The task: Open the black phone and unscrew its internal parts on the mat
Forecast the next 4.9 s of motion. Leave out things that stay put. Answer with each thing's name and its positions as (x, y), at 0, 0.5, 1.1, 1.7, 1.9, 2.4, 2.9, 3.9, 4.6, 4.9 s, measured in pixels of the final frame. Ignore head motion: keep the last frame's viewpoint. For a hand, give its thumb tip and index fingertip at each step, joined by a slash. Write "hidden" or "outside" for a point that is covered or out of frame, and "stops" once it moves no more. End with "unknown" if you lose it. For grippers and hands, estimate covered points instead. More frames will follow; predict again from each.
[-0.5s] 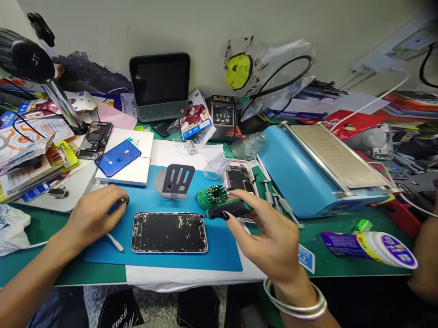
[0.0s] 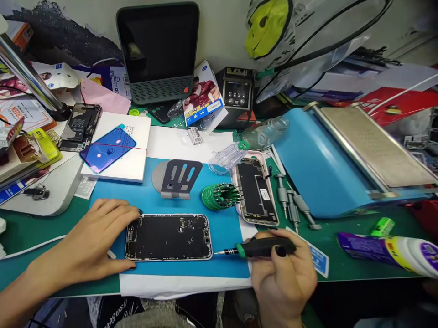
black and green screwdriver: (260, 248) (267, 241) (266, 250) (231, 271) (227, 271) (226, 272) (218, 272) (209, 279) (198, 291) (206, 298)
left hand: (133, 252)/(141, 219) (133, 248)/(140, 217) (136, 245)/(141, 214) (138, 258)/(142, 216) (139, 258)/(142, 217) (139, 257)/(142, 219) (141, 260)/(143, 218) (142, 261)/(143, 220) (202, 281)/(205, 269) (208, 268)/(212, 254)
right hand: (277, 243)/(275, 232) (282, 236)/(278, 226) (276, 246)/(282, 235) (221, 266)/(243, 255) (218, 265)/(238, 254) (218, 265)/(233, 254) (199, 255)/(223, 265) (193, 274)/(205, 271) (207, 315)/(197, 286) (209, 307)/(226, 298)

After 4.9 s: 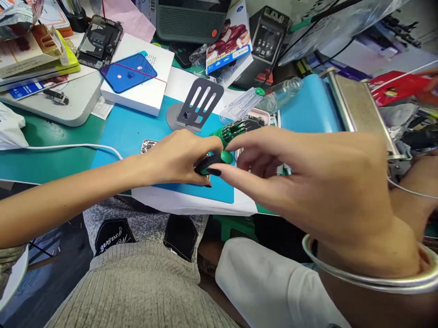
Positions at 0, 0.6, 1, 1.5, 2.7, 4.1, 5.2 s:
black and green screwdriver: (212, 163) (208, 176) (202, 167) (210, 172) (205, 170) (257, 170) (245, 180)
left hand: (205, 179)/(212, 163) (202, 186)/(211, 167) (200, 179)/(209, 164) (198, 183)/(209, 162) (200, 183)/(195, 179) (185, 173)/(182, 181) (196, 170)/(181, 178)
right hand: (217, 161)/(228, 163) (227, 175)/(218, 179) (217, 179)/(217, 170) (240, 179)/(215, 161) (217, 181)/(195, 180) (257, 171)/(264, 161) (254, 178)/(252, 174)

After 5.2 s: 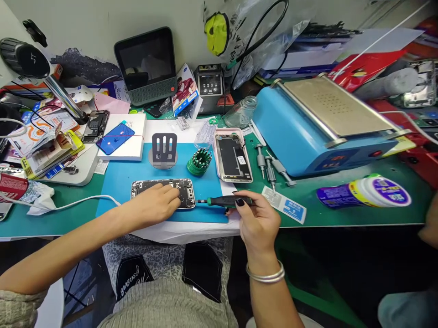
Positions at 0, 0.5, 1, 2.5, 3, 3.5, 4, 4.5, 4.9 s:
black and green screwdriver: (228, 201) (215, 206) (181, 202) (179, 207) (217, 206) (225, 198) (221, 203) (207, 202) (219, 201)
left hand: (177, 202)/(171, 210) (166, 198)/(187, 190) (162, 204)/(184, 202) (174, 206)/(176, 213) (175, 203)/(175, 210) (139, 181)/(144, 185) (118, 174)/(119, 176) (167, 210)/(172, 184) (167, 209)/(171, 183)
right hand: (234, 199)/(235, 195) (215, 206)/(216, 200) (181, 199)/(179, 198) (188, 208)/(180, 206) (234, 208)/(223, 202) (238, 202)/(242, 196) (235, 206)/(234, 200) (219, 205)/(211, 200) (230, 201)/(224, 196)

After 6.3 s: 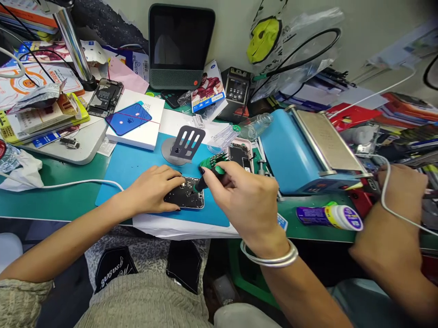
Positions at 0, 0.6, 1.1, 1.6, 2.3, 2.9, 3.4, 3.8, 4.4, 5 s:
black and green screwdriver: (207, 178) (207, 178) (205, 175) (205, 186) (211, 188) (209, 186) (209, 185) (209, 187) (203, 183) (209, 185)
left hand: (176, 207)/(184, 184) (177, 208)/(183, 185) (177, 208)/(181, 184) (179, 204)/(184, 185) (203, 197)/(208, 186) (205, 194)/(195, 189) (209, 193)/(204, 184) (207, 192)/(202, 182) (205, 192)/(197, 184) (202, 194)/(202, 187)
right hand: (205, 166)/(215, 179) (211, 164)/(211, 171) (211, 157)/(211, 175) (208, 188)/(205, 179) (223, 191)/(209, 185) (212, 193)/(212, 182) (219, 182)/(215, 182) (219, 182)/(211, 181) (214, 186)/(213, 176) (216, 185)/(208, 180)

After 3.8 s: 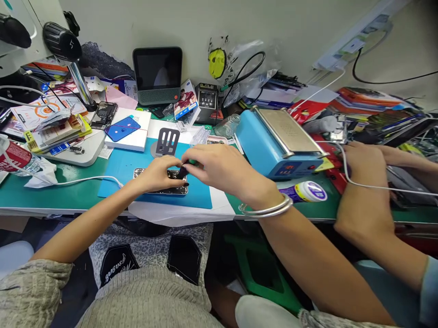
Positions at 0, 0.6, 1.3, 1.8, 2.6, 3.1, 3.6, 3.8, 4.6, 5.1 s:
black and green screwdriver: (183, 171) (179, 169) (183, 170) (189, 171) (187, 169) (200, 160) (219, 182) (224, 187) (209, 186) (206, 188)
right hand: (188, 165)/(185, 167) (186, 169)/(186, 163) (187, 168)/(183, 167) (190, 169)/(183, 159) (187, 170)/(177, 163) (203, 164)/(198, 153) (219, 184)/(226, 174) (226, 187)/(231, 182) (210, 190)/(213, 183) (211, 188)/(204, 183)

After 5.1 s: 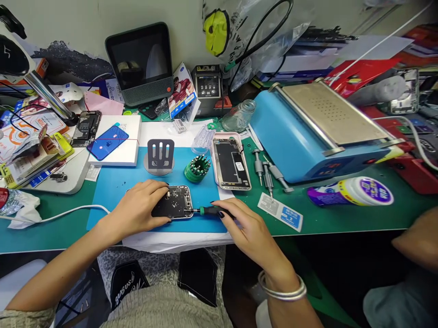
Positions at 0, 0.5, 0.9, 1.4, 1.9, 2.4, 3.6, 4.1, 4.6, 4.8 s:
black and green screwdriver: (215, 211) (212, 211) (212, 215) (211, 216) (216, 218) (212, 220) (215, 226) (222, 226) (164, 196) (137, 182)
opened black phone: (164, 202) (164, 202) (164, 202) (164, 202) (161, 209) (164, 204) (163, 207) (161, 207) (157, 208) (157, 208)
left hand: (167, 219)/(169, 191) (163, 219)/(163, 187) (137, 222)/(135, 191) (140, 223)/(134, 192) (148, 226)/(142, 191) (156, 219)/(162, 187) (147, 221)/(148, 178) (141, 220)/(135, 175) (142, 217)/(132, 187) (142, 216)/(131, 186)
right hand: (221, 212)/(212, 204) (221, 213)/(212, 204) (213, 218)/(210, 205) (212, 218)/(210, 209) (216, 220)/(213, 210) (213, 222)/(211, 212) (213, 222)/(213, 219) (214, 223)/(216, 222) unknown

